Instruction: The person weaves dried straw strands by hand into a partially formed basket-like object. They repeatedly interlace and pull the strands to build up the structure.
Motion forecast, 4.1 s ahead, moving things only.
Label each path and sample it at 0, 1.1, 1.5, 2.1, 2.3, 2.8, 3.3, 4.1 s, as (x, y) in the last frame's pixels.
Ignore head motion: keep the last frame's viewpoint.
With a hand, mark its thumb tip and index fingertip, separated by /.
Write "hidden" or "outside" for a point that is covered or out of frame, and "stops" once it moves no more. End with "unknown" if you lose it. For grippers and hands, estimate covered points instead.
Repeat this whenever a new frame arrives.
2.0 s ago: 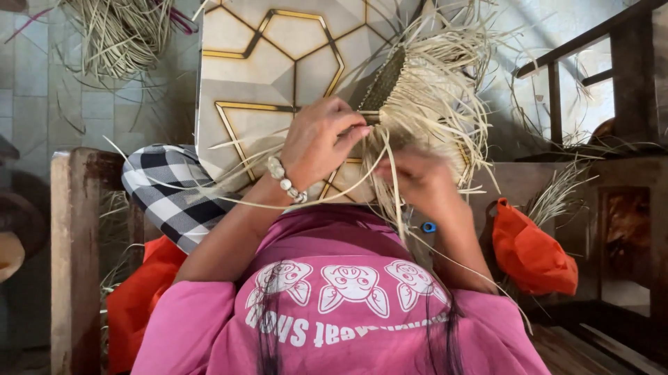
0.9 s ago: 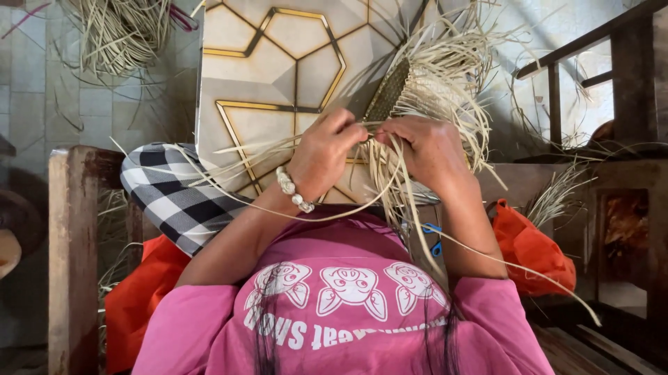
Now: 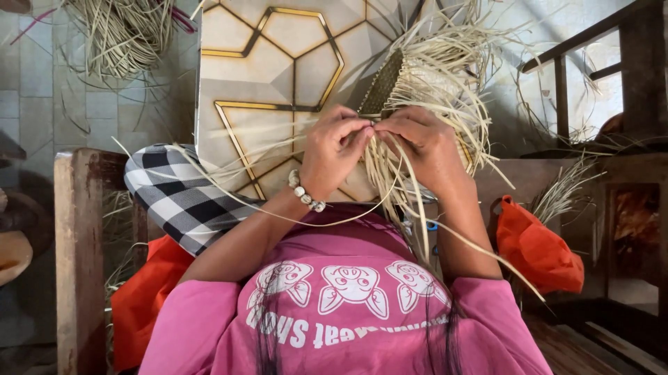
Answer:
partially woven straw basket: (412, 92) (420, 92) (418, 92) (416, 108) (415, 107) (410, 110) (417, 98) (411, 114)
left hand: (369, 129)/(371, 126) (367, 130)/(367, 133) (362, 127)/(360, 128) (363, 125)/(359, 128) (363, 129)/(360, 127) (362, 129)/(349, 113) (367, 137)/(369, 130) (382, 125)/(374, 140)
right hand: (380, 131)/(375, 128) (379, 125)/(368, 136) (375, 135)/(372, 130) (361, 167)/(354, 164) (358, 172)/(353, 164) (410, 222)/(426, 235) (397, 139)/(384, 126) (361, 88)/(370, 94)

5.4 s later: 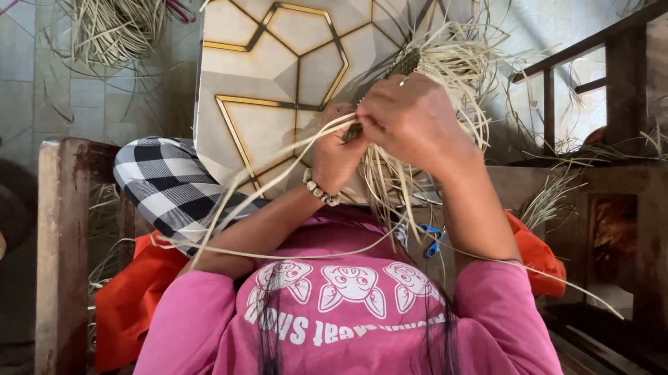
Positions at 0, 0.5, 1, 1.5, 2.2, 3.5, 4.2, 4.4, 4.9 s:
left hand: (368, 119)/(370, 121) (370, 125)/(369, 121) (379, 123)/(375, 116) (379, 124)/(373, 114) (385, 129)/(378, 118) (367, 115)/(361, 114) (384, 132)/(386, 133) (380, 124)/(366, 119) (364, 125)/(356, 125)
right hand: (360, 112)/(366, 121) (355, 122)/(361, 120) (364, 88)/(360, 96) (397, 99)/(403, 99) (398, 107)/(407, 107) (292, 227)/(288, 221) (315, 223)/(309, 219) (376, 171)/(359, 171) (382, 115)/(369, 81)

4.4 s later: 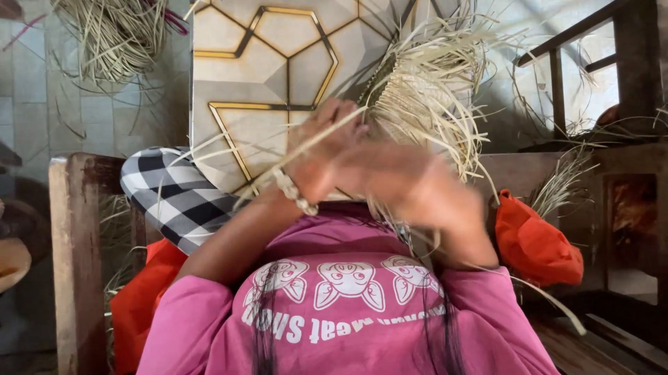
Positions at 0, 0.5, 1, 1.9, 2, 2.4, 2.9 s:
partially woven straw basket: (413, 100) (402, 108) (398, 109) (405, 105) (405, 101) (402, 108) (405, 102)
left hand: (368, 121)/(353, 117) (351, 123)/(344, 123) (353, 134)/(348, 138) (356, 142)/(357, 145) stops
right hand: (355, 168)/(340, 170) (367, 112)/(350, 79) (367, 122)/(356, 93) (381, 162)/(382, 160) (380, 169)/(381, 167) (366, 185)/(362, 175) (368, 148)/(365, 146)

